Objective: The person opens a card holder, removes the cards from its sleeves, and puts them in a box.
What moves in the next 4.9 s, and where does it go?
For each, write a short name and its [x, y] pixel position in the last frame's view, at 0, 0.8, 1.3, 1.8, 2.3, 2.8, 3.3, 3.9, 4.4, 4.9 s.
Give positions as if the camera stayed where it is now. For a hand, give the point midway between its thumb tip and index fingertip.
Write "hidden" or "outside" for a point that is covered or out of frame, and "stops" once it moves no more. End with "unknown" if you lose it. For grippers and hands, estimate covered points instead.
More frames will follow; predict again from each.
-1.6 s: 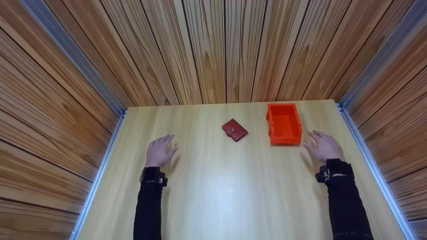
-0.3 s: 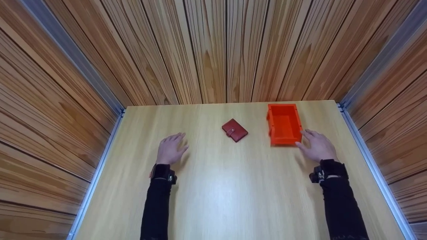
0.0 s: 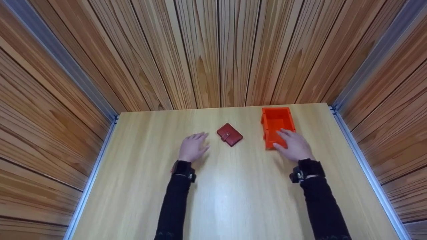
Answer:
red leather card holder: [230, 135] [231, 134] [233, 139] [232, 138] [233, 141] [236, 143] [236, 144] [236, 144] [238, 142] [240, 142]
left hand: [211, 140] [232, 143] [236, 149] [240, 150] [229, 147] [234, 153] [234, 153] [232, 147] [237, 144] [240, 144]
right hand: [279, 138] [250, 141] [248, 146] [245, 149] stops

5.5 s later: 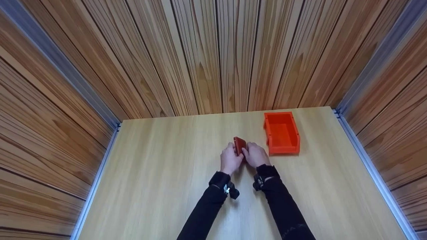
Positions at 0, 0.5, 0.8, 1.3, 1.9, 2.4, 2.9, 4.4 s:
left hand: [243, 151] [244, 150] [244, 151] [242, 151] [239, 152] [235, 155] [234, 155] [241, 158]
right hand: [248, 150] [250, 149] [250, 150] [250, 151] [257, 153] [259, 152] stops

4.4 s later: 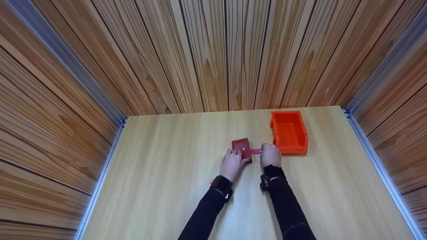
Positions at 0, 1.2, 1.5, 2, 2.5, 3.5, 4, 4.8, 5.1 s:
red leather card holder: [242, 149] [236, 151] [234, 152] stops
left hand: [246, 157] [230, 153] [225, 154] [221, 155] [222, 156] [224, 156] [224, 155] [235, 153] [236, 152]
right hand: [267, 152] [267, 152] [267, 152] [267, 152] [267, 152] [254, 147] [248, 152] stops

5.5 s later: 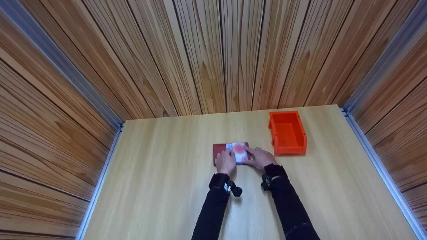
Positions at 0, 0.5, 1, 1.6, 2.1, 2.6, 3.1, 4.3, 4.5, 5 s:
white card with red spots: [239, 153] [236, 153] [231, 152] [225, 153] [225, 153] [227, 149] [231, 147] [238, 144] [245, 138] [279, 122]
left hand: [236, 154] [234, 154] [229, 154] [223, 156] [222, 156] [224, 153] [229, 150] [229, 154] stops
right hand: [247, 155] [247, 155] [247, 155] [247, 155] [246, 155] [247, 155] [250, 149] [248, 147] [255, 142] [289, 128]

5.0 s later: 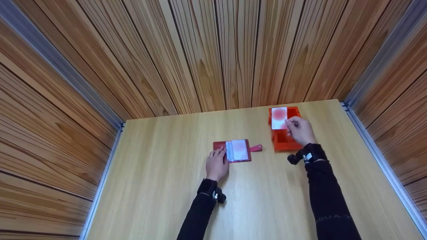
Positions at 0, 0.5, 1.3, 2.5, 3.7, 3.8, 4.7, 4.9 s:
white card with red spots: [279, 118] [292, 119] [288, 133] [287, 135] hidden hidden [286, 135] [286, 135]
right hand: [288, 123] [300, 124] [296, 137] [295, 141] [283, 124] [278, 125] [246, 150] [245, 150]

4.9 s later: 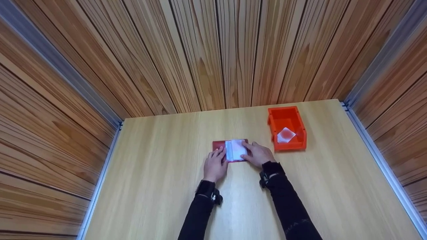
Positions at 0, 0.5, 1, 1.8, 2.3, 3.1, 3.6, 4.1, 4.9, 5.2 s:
left hand: [230, 155] [229, 155] [228, 153] [222, 146] [225, 150] [226, 154] [226, 154] [226, 154] [235, 151] [236, 152]
right hand: [245, 150] [248, 152] [249, 152] [237, 148] [232, 155] [241, 152] [248, 151] stops

